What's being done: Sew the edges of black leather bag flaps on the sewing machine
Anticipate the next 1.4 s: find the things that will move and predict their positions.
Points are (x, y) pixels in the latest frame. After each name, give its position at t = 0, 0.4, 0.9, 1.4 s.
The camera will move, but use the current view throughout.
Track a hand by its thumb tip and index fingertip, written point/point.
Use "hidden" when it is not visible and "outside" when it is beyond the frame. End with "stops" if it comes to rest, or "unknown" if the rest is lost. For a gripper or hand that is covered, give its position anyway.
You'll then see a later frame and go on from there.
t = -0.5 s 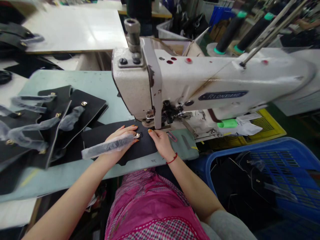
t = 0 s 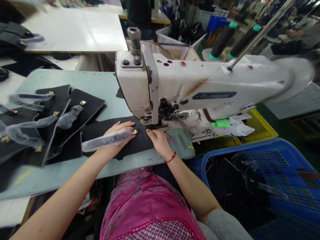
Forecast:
right hand: (147, 130)/(153, 140) (150, 143)/(149, 151) stops

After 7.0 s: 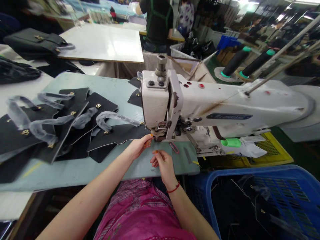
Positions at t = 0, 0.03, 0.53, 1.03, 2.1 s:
black leather bag flap with plastic-wrapped handle: (118, 135) (118, 135) (116, 140) (125, 155) (127, 166)
left hand: (153, 135)/(148, 142) (153, 135)/(148, 142) (152, 134)/(148, 143) (152, 134)/(152, 145) (152, 136)/(154, 128)
right hand: (156, 151)/(152, 154) (156, 151)/(152, 154) (157, 153)/(154, 155) (160, 153)/(156, 154) (149, 138)/(151, 149)

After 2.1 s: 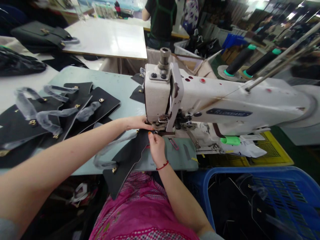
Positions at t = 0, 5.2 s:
black leather bag flap with plastic-wrapped handle: (128, 157) (146, 155)
left hand: (153, 130)/(155, 123) (116, 164)/(119, 154)
right hand: (150, 133)/(151, 143) (157, 142)/(157, 144)

